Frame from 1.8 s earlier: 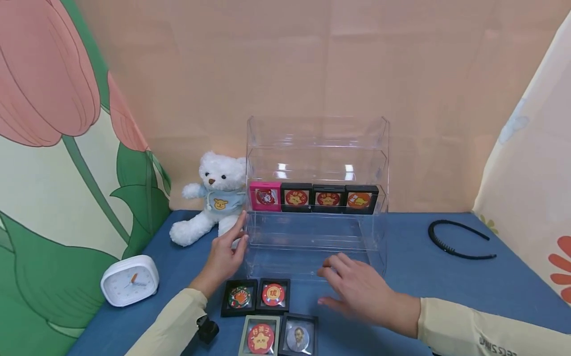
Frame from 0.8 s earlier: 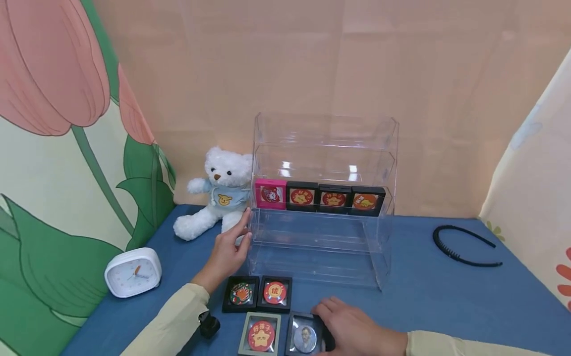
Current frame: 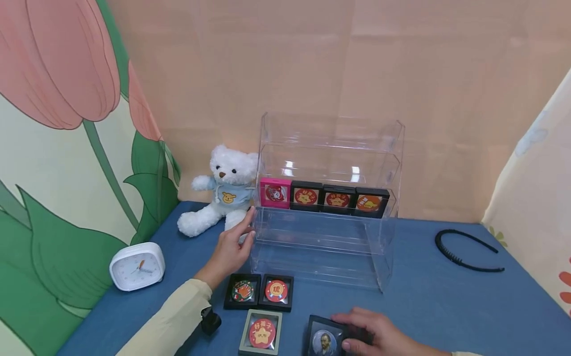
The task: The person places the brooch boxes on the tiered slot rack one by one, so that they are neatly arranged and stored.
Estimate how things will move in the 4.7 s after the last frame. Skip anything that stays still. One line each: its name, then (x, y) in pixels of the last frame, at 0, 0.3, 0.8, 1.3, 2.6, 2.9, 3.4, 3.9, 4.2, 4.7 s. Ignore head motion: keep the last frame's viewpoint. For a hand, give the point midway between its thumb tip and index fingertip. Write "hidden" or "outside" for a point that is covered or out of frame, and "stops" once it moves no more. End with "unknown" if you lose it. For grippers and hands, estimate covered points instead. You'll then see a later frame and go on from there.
black brooch box with blue portrait badge: (325, 341) (334, 334) (345, 311) (335, 275) (302, 224) (292, 225) (279, 228) (274, 229) stops
right hand: (335, 328) (342, 318) (353, 297) (343, 266) (309, 220) (297, 220) (285, 223) (278, 222) (276, 223) (286, 225)

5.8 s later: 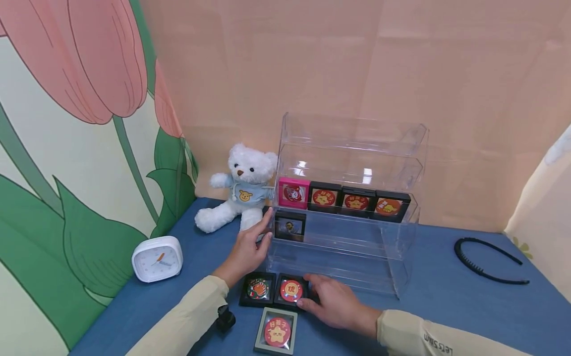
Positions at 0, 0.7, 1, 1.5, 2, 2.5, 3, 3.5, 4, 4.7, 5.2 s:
black brooch box with red and yellow badge: (291, 291) (316, 299) (335, 314) (353, 336) (357, 343) (359, 298) (353, 261) (339, 236) (330, 227) (321, 228) (319, 230)
right hand: (296, 289) (320, 299) (339, 314) (362, 332) (369, 331) (371, 290) (367, 259) (352, 234) (340, 224) (329, 226) (327, 227)

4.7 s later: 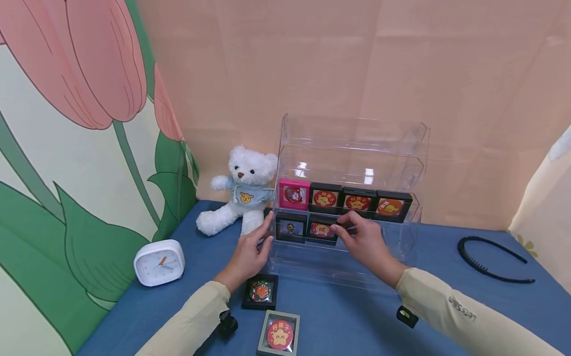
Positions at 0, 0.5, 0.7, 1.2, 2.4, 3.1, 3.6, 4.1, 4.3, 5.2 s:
pale green brooch box with red star badge: (280, 335) (280, 335) (280, 335) (280, 335) (280, 334) (318, 339) (364, 335) (367, 350) (374, 347) (368, 252)
right hand: (330, 227) (328, 228) (328, 228) (329, 231) (285, 329) (322, 339) (369, 336) (376, 338) (382, 333) (382, 251)

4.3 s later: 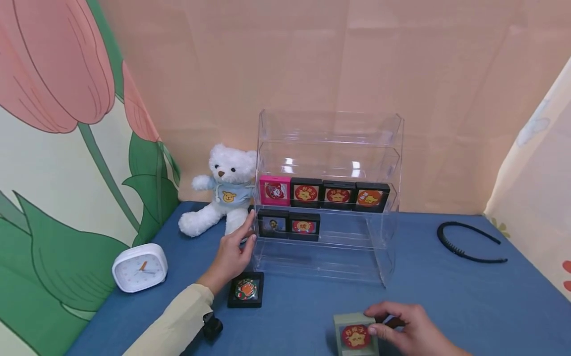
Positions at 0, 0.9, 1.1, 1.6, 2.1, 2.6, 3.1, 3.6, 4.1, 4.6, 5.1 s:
pale green brooch box with red star badge: (356, 336) (349, 244) (345, 230) (339, 219) (335, 222) (335, 225) stops
right hand: (364, 322) (362, 242) (358, 229) (350, 218) (345, 219) (344, 224) (343, 226) (344, 228) (342, 218) (282, 268) (247, 288)

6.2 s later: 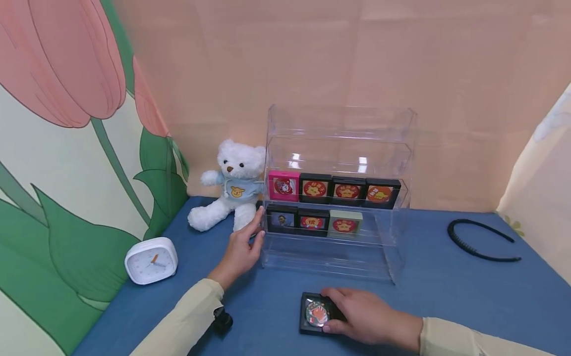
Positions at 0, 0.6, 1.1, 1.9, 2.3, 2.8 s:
black brooch box with green and orange badge: (317, 313) (363, 332) (375, 346) (399, 247) (394, 214) (387, 214)
right hand: (316, 310) (367, 331) (387, 339) (411, 242) (408, 210) (397, 208)

